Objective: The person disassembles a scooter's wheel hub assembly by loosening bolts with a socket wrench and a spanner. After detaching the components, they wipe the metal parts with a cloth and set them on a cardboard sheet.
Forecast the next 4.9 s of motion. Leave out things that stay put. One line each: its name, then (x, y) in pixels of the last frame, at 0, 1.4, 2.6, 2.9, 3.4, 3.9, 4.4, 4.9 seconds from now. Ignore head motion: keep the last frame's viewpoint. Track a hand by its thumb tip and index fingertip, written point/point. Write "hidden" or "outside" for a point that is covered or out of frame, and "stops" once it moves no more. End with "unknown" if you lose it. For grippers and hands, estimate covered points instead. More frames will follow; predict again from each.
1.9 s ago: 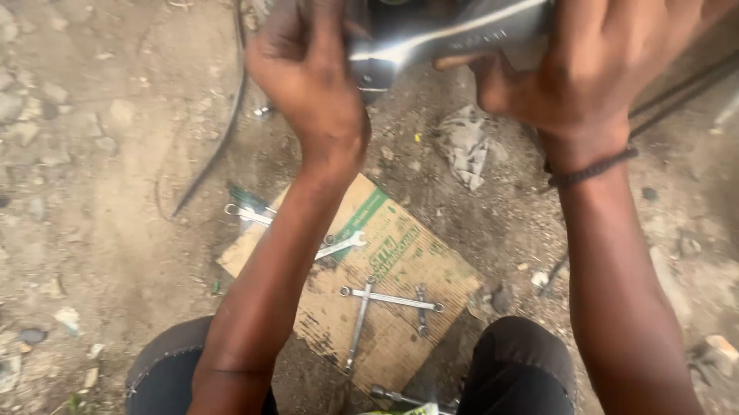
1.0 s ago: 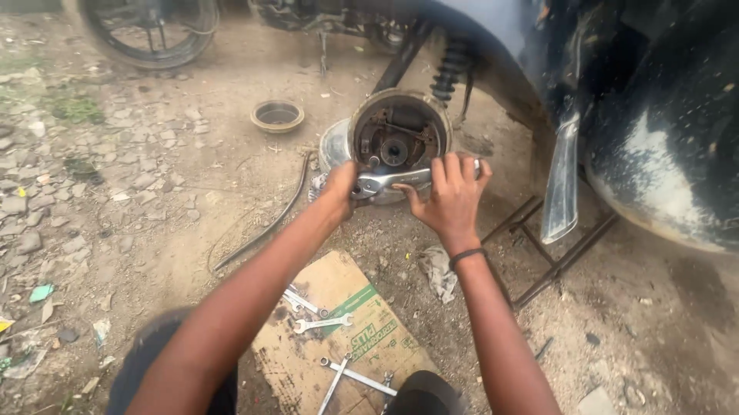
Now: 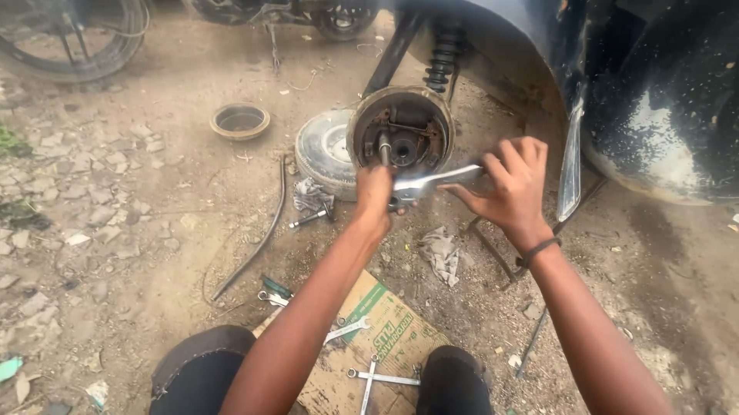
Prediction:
chrome ratchet socket wrench: (434, 180) (427, 154) (441, 147) (440, 151) (448, 143) (444, 140) (445, 138) (435, 139)
left hand: (391, 170)/(400, 168) (389, 156)/(397, 154) (407, 147)/(410, 147) (410, 154)/(415, 147) (412, 152)/(423, 143) (408, 144)/(416, 140) (412, 142)/(417, 138) (422, 149)/(412, 140)
right hand: (449, 186)/(480, 165) (445, 153)/(463, 124) (446, 146)/(479, 124) (459, 141)/(485, 134) (454, 140)/(498, 129) (476, 136)/(497, 124) (467, 138)/(489, 126) (449, 140)/(479, 122)

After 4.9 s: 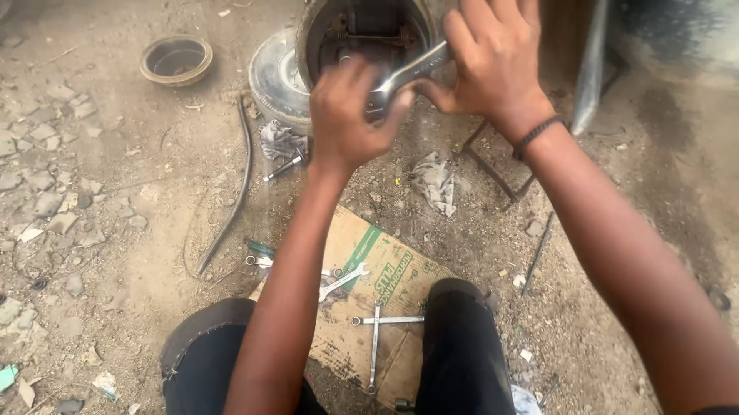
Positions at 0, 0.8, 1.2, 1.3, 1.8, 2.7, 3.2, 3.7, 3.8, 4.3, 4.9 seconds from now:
chrome ratchet socket wrench: (410, 73) (426, 96) (465, 141) (470, 137) (467, 126) (459, 104) (463, 127) (467, 114) (472, 114) (476, 110) (480, 107)
left hand: (395, 89)/(381, 77) (366, 101)/(372, 95) (414, 115)/(405, 91) (419, 115)/(408, 96) (419, 110)/(405, 92) (405, 100)/(411, 95) (408, 95)/(413, 90) (408, 91)/(412, 88) (410, 89)/(414, 87) (423, 85)/(422, 84) (437, 83)/(446, 100)
right hand: (429, 71)/(467, 40) (450, 102)/(488, 64) (509, 137)/(553, 119) (512, 132)/(555, 112) (508, 121)/(546, 96) (484, 97)/(518, 53) (498, 121)/(531, 105) (497, 101)/(532, 89) (496, 103)/(536, 94) (493, 106)/(536, 92) (491, 110)/(534, 93)

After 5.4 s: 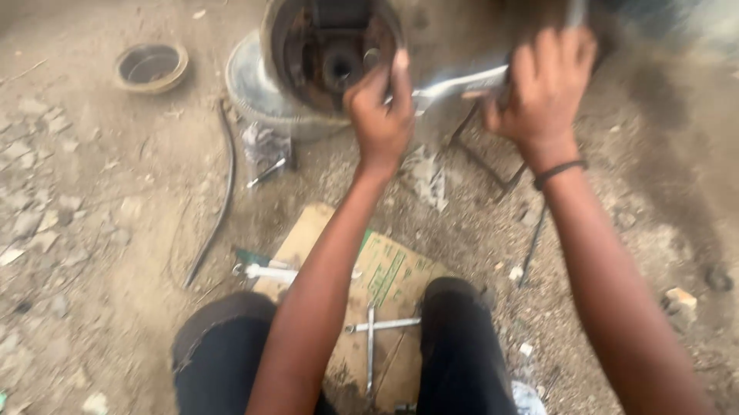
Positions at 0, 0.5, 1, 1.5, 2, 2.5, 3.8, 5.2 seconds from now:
chrome ratchet socket wrench: (450, 86) (468, 88) (468, 82) (478, 74) (502, 84) (364, 321) (354, 310) (354, 310)
green-handled screwdriver: (255, 258) (255, 258) (255, 258) (255, 258) (255, 258) (255, 258) (217, 218) (241, 97)
left hand: (401, 59)/(409, 82) (409, 58)/(417, 71) (411, 55)/(420, 74) (430, 45)/(416, 45) (433, 68)/(443, 82) (347, 304)/(339, 301) (225, 229)/(224, 219) (255, 100)/(262, 113)
right hand: (493, 82)/(525, 77) (505, 85)/(517, 79) (501, 81)/(518, 78) (494, 84)/(532, 47) unknown

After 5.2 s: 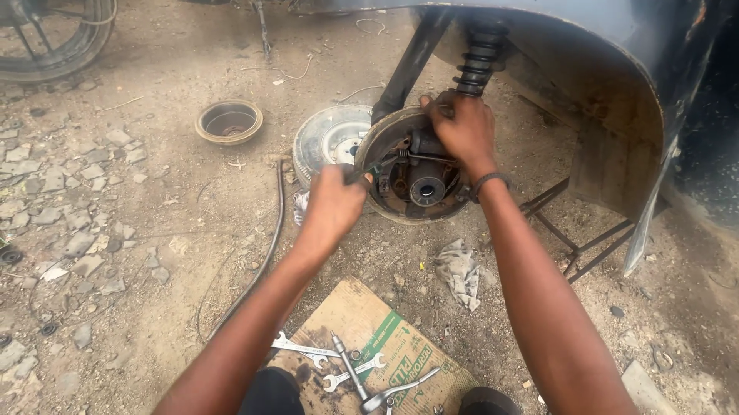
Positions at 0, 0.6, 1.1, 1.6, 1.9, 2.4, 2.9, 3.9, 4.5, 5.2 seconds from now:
green-handled screwdriver: (360, 173) (403, 173) (413, 170) (409, 172) (419, 172) (411, 171) (416, 165) (368, 176) (386, 177) (461, 212)
left hand: (369, 176)/(366, 185) (418, 180)/(420, 191) (449, 184)/(447, 189) (454, 196)/(439, 190) (452, 172)/(466, 183) (441, 165)/(445, 172) (439, 164)/(439, 179) (370, 166)/(378, 194) (386, 176)/(396, 201) (472, 203)/(483, 215)
right hand: (422, 100)/(433, 111) (435, 94)/(440, 102) (446, 85)/(446, 103) (447, 95)/(444, 106) (447, 96)/(449, 104) (440, 84)/(434, 104) (442, 83)/(441, 91) (430, 93)/(431, 100) (454, 103)/(451, 100) (495, 155)/(483, 164)

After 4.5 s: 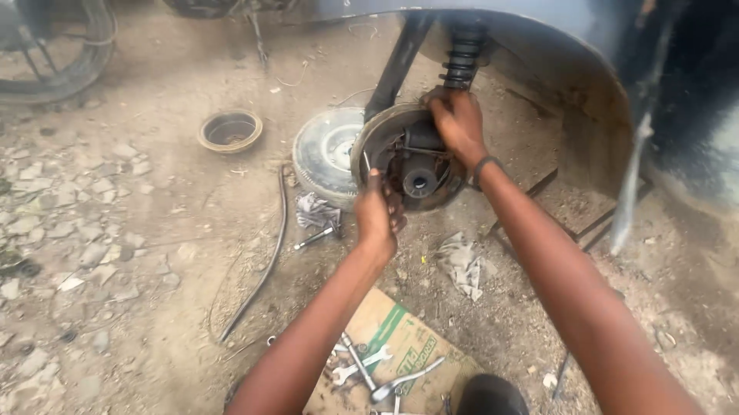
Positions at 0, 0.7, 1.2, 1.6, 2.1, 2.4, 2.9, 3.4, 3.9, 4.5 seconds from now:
green-handled screwdriver: (372, 175) (441, 206) (451, 198) (456, 203) (414, 225) (355, 197) (363, 179) (360, 177) (360, 286) (367, 295)
left hand: (370, 174)/(382, 196) (457, 194)/(469, 204) (463, 187)/(467, 197) (464, 196)/(468, 203) (434, 229)/(432, 233) (376, 201)/(375, 222) (372, 168)/(380, 192) (372, 167)/(382, 187) (372, 277)/(375, 291) (370, 302)/(368, 300)
right hand: (430, 101)/(428, 99) (476, 147)/(466, 156) (472, 160)/(450, 169) (475, 167)/(452, 178) (485, 158)/(482, 165) (486, 105)/(466, 125) (467, 104)/(456, 133) (463, 104)/(447, 126) (465, 102)/(458, 127) (466, 102)/(454, 121)

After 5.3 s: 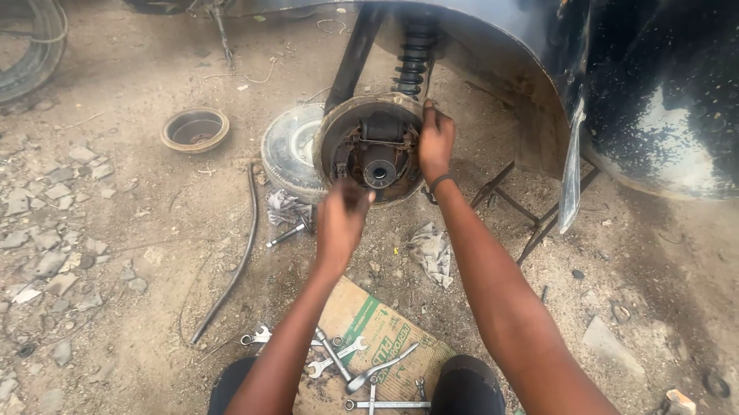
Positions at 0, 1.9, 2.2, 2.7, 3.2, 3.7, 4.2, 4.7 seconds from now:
chrome ratchet socket wrench: (379, 368) (370, 370) (356, 369) (383, 316) (388, 304) (399, 303) (405, 279) (405, 256)
green-handled screwdriver: (350, 193) (314, 296) stops
left hand: (368, 192)/(359, 186) (350, 371)/(340, 373) (352, 352)/(342, 353) (339, 249)/(353, 240) (344, 249)/(349, 247) (343, 252)/(352, 247) (349, 247)/(369, 241) (341, 228)/(355, 217)
right hand: (431, 101)/(419, 121) (424, 118)/(433, 124) (438, 107)/(445, 111) (475, 167)/(484, 140) (420, 320)/(427, 309) (436, 306)/(440, 279) (447, 285)/(456, 251) (444, 265)/(463, 227)

